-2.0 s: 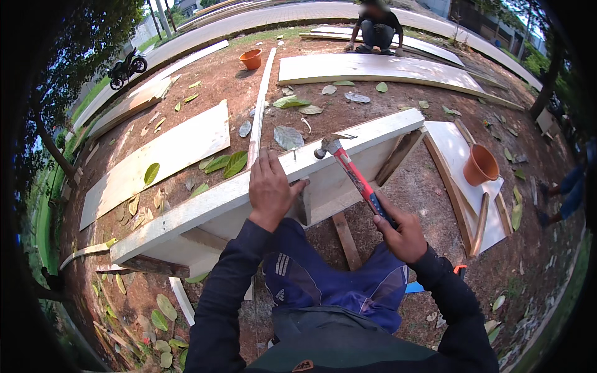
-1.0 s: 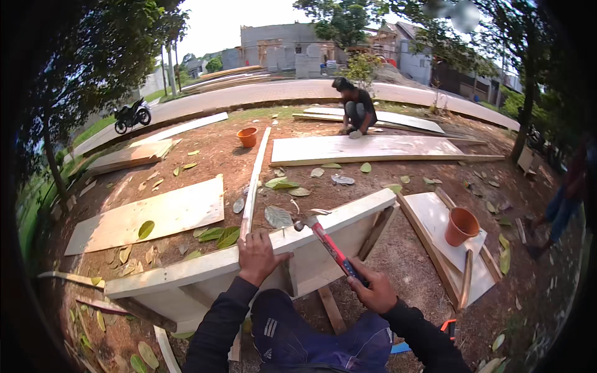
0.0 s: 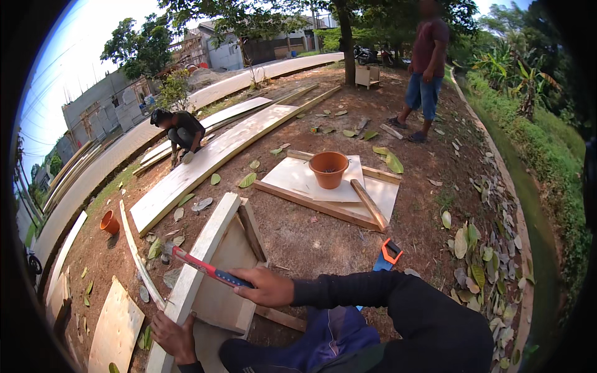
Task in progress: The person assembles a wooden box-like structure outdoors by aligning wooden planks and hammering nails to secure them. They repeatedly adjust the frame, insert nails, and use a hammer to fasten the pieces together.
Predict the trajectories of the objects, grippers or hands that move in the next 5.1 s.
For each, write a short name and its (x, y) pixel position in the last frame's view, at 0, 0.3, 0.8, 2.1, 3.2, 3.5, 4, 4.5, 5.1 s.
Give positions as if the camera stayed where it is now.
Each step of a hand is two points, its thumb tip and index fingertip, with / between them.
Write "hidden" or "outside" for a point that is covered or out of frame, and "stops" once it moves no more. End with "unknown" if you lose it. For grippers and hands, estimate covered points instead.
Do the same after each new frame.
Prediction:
red-handled claw hammer: (205, 269) (191, 286) (168, 297) (158, 210) (160, 281) (190, 306) (340, 282) (341, 279) (341, 273)
wood-framed plywood panel: (213, 289) (207, 295) (200, 334) (205, 339) (204, 336) (203, 332) (197, 324) (200, 323) (191, 322)
left hand: (190, 319)/(161, 316) (187, 319)/(158, 317) (198, 315)/(170, 317) (198, 317)/(167, 320) (196, 313)/(161, 315) (193, 314)/(157, 312) (177, 326)/(159, 308) (168, 331)/(148, 317) (159, 320)/(151, 318)
right hand: (236, 293)/(224, 276) (228, 304)/(212, 286) (229, 290)/(205, 274) (203, 253)/(184, 222) (216, 280)/(196, 258) (239, 299)/(221, 284) (346, 301)/(349, 298) (342, 275)/(347, 282) (363, 242)/(365, 243)

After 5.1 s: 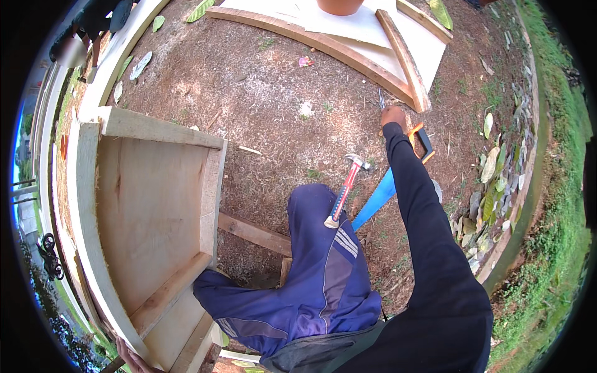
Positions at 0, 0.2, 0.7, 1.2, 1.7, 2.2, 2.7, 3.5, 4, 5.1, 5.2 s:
red-handled claw hammer: (347, 187) (347, 187) (347, 187) (347, 187) (347, 187) (353, 165) (332, 165) (122, 361) outside hidden hidden
wood-framed plywood panel: (154, 266) (155, 264) (163, 260) (163, 290) stops
metal nail: hidden (385, 107) (317, 194) (277, 302) (175, 350) (121, 344) (122, 345) (120, 341) (121, 339) (126, 343) (126, 343)
left hand: (127, 354)/(119, 336) (130, 353)/(118, 337) (149, 353)/(136, 348) (278, 296)/(278, 291) (180, 338)/(178, 329) (120, 329)/(118, 320) (119, 329)/(120, 322) (119, 327)/(118, 317) (122, 324)/(120, 315) (127, 329)/(122, 321) (124, 329)/(119, 322)
right hand: (383, 109)/(386, 111) (382, 109)/(385, 110) (319, 193)/(313, 196) (288, 297)/(286, 293) (321, 202)/(327, 183) (343, 163)/(344, 166) (351, 180)/(339, 176) outside/(149, 366) outside unknown

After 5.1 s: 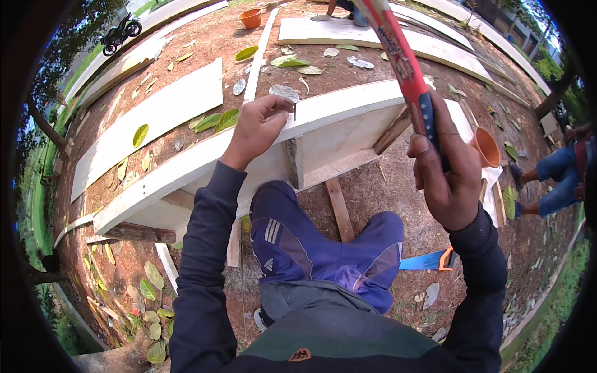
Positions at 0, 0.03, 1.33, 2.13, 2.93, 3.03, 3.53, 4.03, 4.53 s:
red-handled claw hammer: (403, 65) (369, 74) (428, 76) (544, 83) (407, 87) (363, 97) (406, 204) (428, 270) (434, 299)
wood-framed plywood panel: (275, 154) (275, 154) (275, 154) (275, 154) (275, 154) (275, 154) (273, 148) (264, 144) (240, 151)
left hand: (285, 112)/(287, 107) (280, 109)/(284, 104) (259, 92)/(269, 84) (254, 94)/(261, 83) (255, 91)/(262, 83) (257, 89)/(264, 83) (309, 119)/(278, 89) (257, 118)/(233, 96) (206, 129)/(191, 110)
right hand: (411, 145)/(413, 92) (404, 152)/(403, 102) (419, 142)/(426, 96) (480, 117)/(494, 68) (392, 145)/(401, 101) (382, 154)/(388, 118) (405, 227)/(411, 220) (416, 282)/(419, 282) (422, 304)/(420, 305)

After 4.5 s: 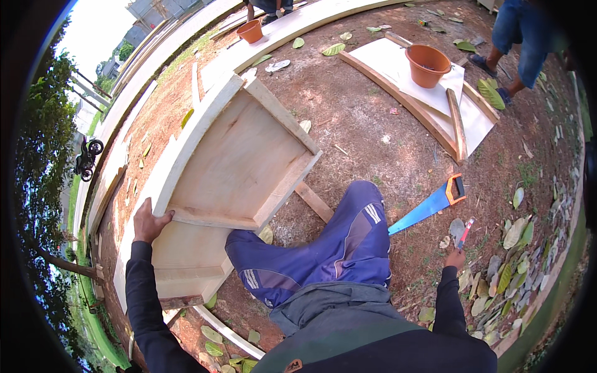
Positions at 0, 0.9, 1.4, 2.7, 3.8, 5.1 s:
red-handled claw hammer: (464, 237) (455, 249) (450, 251) stops
wood-framed plywood panel: (210, 210) (207, 217) (214, 221) (212, 225) (220, 193) (230, 186)
left hand: (169, 212)/(153, 205) (164, 236)/(147, 220) (166, 243)/(151, 233) (174, 255)/(159, 252) (265, 160)/(223, 143) (249, 170)/(218, 146)
right hand: (457, 247)/(457, 248) (444, 259)/(452, 260) (311, 193)/(318, 171) (272, 168)/(272, 146) (278, 119)/(266, 128) (241, 132)/(244, 146)

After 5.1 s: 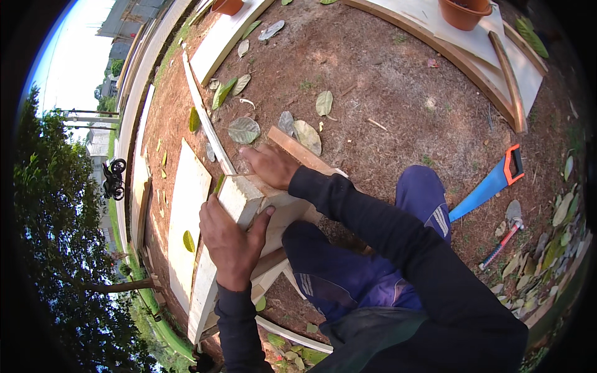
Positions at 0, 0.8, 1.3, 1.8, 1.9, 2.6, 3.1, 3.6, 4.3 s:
wood-framed plywood panel: (250, 242) (254, 247) (260, 244) (267, 217) (268, 222) (255, 226) (252, 231) (231, 275) (258, 228)
left hand: (267, 211)/(217, 195) (265, 207)/(215, 194) (263, 202)/(218, 189) (273, 182)/(232, 178) (275, 179)/(235, 176) (269, 177)/(234, 166) (243, 180)/(231, 155) (254, 165)/(245, 154) (254, 178)/(213, 159)
right hand: (243, 155)/(254, 166) (253, 154)/(254, 159) (263, 191)/(258, 181) (272, 161)/(278, 154) (274, 162)/(280, 154) (274, 170)/(275, 161) (264, 177)/(267, 171) (281, 173)/(273, 172) (304, 197)/(283, 184)

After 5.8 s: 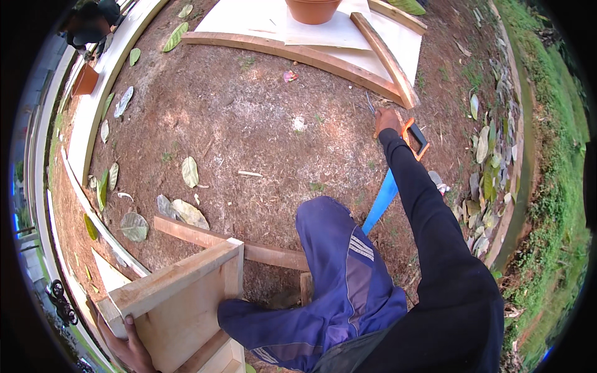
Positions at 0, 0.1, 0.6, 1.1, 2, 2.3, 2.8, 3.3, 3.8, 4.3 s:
wood-framed plywood panel: (182, 312) (182, 311) (186, 319) (186, 322) (198, 321) (205, 318) (200, 309) (197, 313) stops
metal nail: hidden hidden hidden hidden (301, 152) (279, 172) (125, 313) (114, 313) (115, 318) (105, 316)
left hand: (122, 318)/(100, 308) (122, 318)/(101, 308) (123, 323)/(101, 315) (126, 326)/(104, 316) (146, 324)/(112, 321) (156, 324)/(120, 326) (136, 336)/(122, 321) (130, 319)/(123, 306) (131, 324)/(125, 314) (119, 319)/(114, 307)
right hand: (374, 114)/(377, 112) (373, 111)/(376, 110) (371, 104)/(375, 102) (370, 105)/(371, 103) (299, 153)/(300, 150) (278, 170)/(273, 162) (131, 324)/(119, 304) (116, 326)/(106, 314) (124, 315)/(114, 296) (397, 205)/(403, 197)

